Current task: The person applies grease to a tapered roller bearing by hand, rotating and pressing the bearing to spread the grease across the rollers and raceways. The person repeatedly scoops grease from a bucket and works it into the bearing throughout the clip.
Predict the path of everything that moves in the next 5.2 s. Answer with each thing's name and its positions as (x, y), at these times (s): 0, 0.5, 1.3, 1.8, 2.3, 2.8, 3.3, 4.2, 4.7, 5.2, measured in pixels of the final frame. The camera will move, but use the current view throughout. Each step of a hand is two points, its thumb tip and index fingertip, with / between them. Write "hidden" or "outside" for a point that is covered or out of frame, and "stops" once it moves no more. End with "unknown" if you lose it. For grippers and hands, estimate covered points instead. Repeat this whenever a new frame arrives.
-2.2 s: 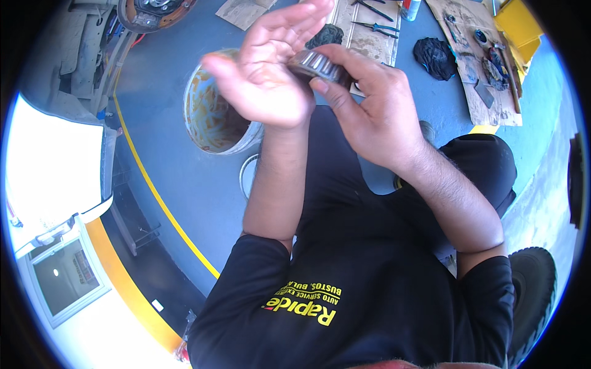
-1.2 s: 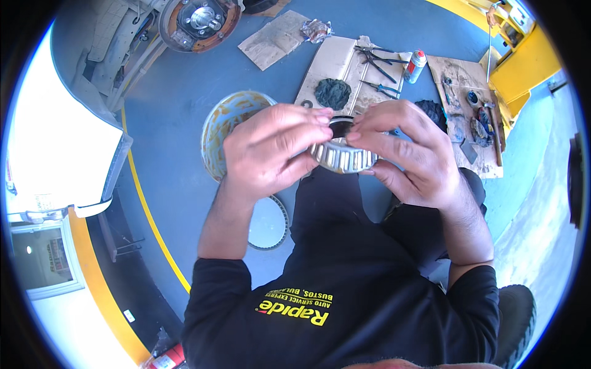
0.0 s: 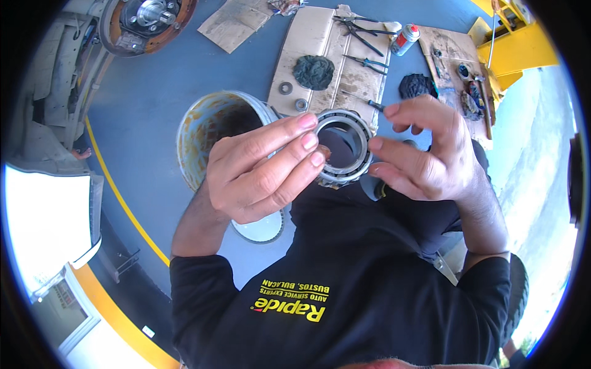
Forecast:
steel tapered roller bearing: (341, 147) (351, 156) (351, 118) (346, 128) (349, 117) (356, 123) (345, 128) (351, 126) (355, 121) (348, 114)
left hand: (310, 149)/(318, 155) (332, 141)/(335, 117) (256, 74)/(359, 41) (289, 58)/(380, 53) (322, 53)/(379, 62) (250, 70)/(358, 25) (287, 39)/(365, 35) (274, 62)/(373, 53) (266, 57)/(382, 50) (282, 54)/(384, 55)
right hand: (379, 159)/(374, 136) (354, 192)/(366, 169) (345, 144)/(359, 121) (349, 152)/(350, 130) (355, 144)/(353, 124) (353, 150)/(342, 136) (355, 154)/(346, 130) (357, 147)/(357, 138) (354, 153)/(357, 141) (352, 147)/(358, 138)

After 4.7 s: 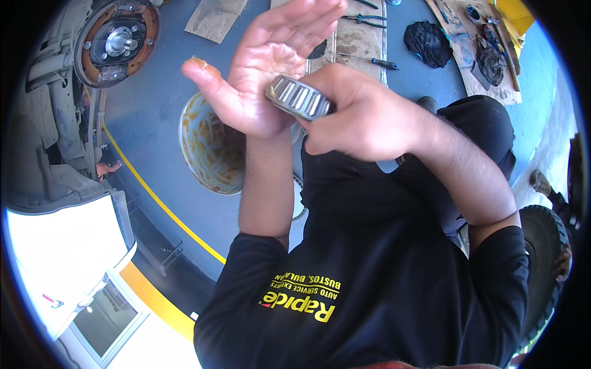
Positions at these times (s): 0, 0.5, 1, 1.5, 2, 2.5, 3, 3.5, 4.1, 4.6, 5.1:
steel tapered roller bearing: (299, 98) (298, 90) (313, 87) (309, 86) (298, 76) (300, 59) (308, 45) (306, 83) (302, 70) (304, 62) (301, 80)
left hand: (173, 73)/(303, 1) (184, 63)/(313, 6) (214, 90)/(272, 32) (283, 120)/(305, 49) (249, 73)/(278, 61) (217, 50)/(271, 19) (223, 33)/(315, 12) (226, 44)/(310, 4) (150, 70)/outside (173, 76)/outside (184, 55)/outside
right hand: (305, 138)/(309, 122) (310, 127)/(318, 114) (330, 114)/(328, 101) (327, 115)/(322, 93) (295, 105)/(309, 82) (300, 84)/(296, 84) (300, 60)/(304, 51) (295, 100)/(300, 88) (280, 78)/(301, 95) (291, 62)/(306, 87) (302, 100)/(292, 92)

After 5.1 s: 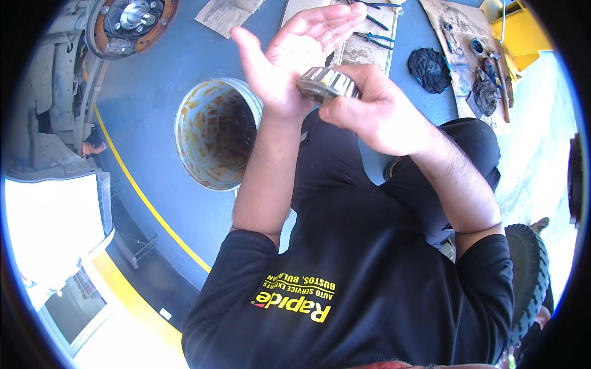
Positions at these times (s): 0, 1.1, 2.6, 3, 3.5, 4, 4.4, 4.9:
steel tapered roller bearing: (328, 85) (328, 84) (304, 98) (313, 70) (321, 98) (310, 118) (319, 88) (318, 114)
left hand: (219, 36)/(346, 9) (224, 35)/(345, 7) (214, 46)/(320, 0) (254, 33)/(332, 16) (224, 58)/(310, 7) (258, 45)/(329, 28) (184, 94)/(282, 2) (217, 45)/(306, 10)
right hand: (328, 103)/(315, 95) (331, 112)/(321, 101) (316, 127)/(301, 121) (317, 104)/(318, 101) (322, 128)/(320, 133) (318, 142)/(321, 133) (315, 121)/(316, 124) (333, 144)/(339, 129)

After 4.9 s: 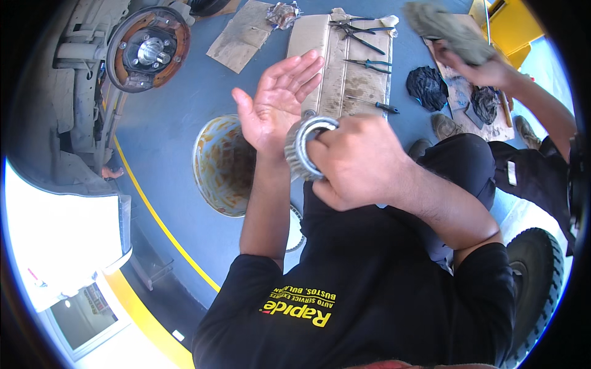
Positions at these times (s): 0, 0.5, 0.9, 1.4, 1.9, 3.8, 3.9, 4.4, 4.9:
steel tapered roller bearing: (312, 147) (324, 125) (326, 125) (316, 122) (299, 124) (312, 135) (310, 145) (327, 106) (319, 135)
left hand: (225, 91)/(296, 55) (296, 152)/(318, 83) (301, 153)/(330, 85) (280, 139)/(308, 88) (265, 153)/(285, 86) (257, 69)/(338, 46) (252, 71)/(333, 44) (279, 81)/(357, 61) (263, 71)/(337, 49)
right hand: (326, 171)/(331, 158) (332, 148)/(337, 136) (338, 151)/(343, 137) (344, 146)/(343, 123) (365, 133)/(347, 117) (320, 160)/(330, 146) (319, 166)/(328, 151) (329, 133)/(327, 122) (323, 151)/(321, 131)

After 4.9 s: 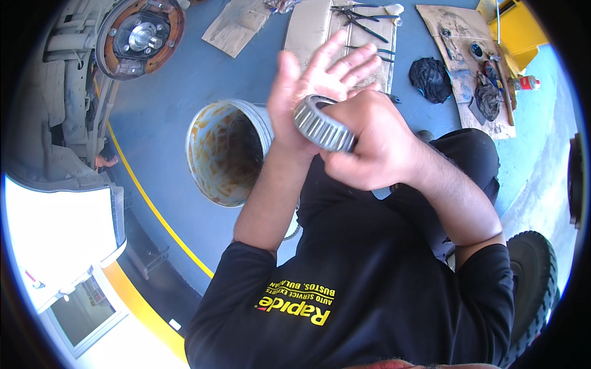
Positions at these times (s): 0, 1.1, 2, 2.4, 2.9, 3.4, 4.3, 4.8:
steel tapered roller bearing: (324, 125) (340, 90) (339, 101) (351, 91) (352, 97) (353, 107) (362, 103) (363, 101)
left hand: (263, 52)/(346, 32) (190, 93)/outside (282, 71)/(357, 23) (303, 85)/(357, 42) (342, 107)/(347, 54) (324, 133)/(374, 82) (329, 96)/(367, 37) (256, 63)/(343, 40)
right hand: (328, 142)/(326, 120) (341, 104)/(354, 116) (339, 125)/(342, 128) (360, 85)/(384, 110) (376, 99)/(378, 113) (375, 142)/(356, 130) (387, 136)/(384, 127) (400, 127)/(397, 122)

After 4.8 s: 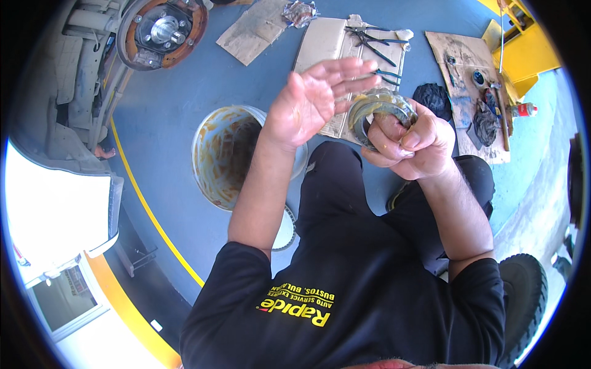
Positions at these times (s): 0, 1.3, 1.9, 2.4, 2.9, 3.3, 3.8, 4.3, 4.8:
steel tapered roller bearing: (382, 119) (377, 116) (336, 131) (362, 97) (372, 119) (375, 118) (368, 153) (346, 185) (414, 175)
left hand: (292, 72)/(367, 63) (323, 73)/(405, 52) (332, 65)/(370, 77) (345, 50)/(394, 59) (315, 93)/(399, 58) (306, 138)/(401, 72) (328, 180)/(386, 79) (283, 210)/(357, 105) (354, 195)/(408, 106)
right hand: (412, 144)/(408, 140) (363, 146)/(360, 144) (336, 151)/(343, 138) (357, 128)/(358, 121) (364, 144)/(366, 148) (365, 150)/(374, 146) (380, 174)/(390, 172) (346, 206)/(368, 203) (372, 209)/(393, 215)

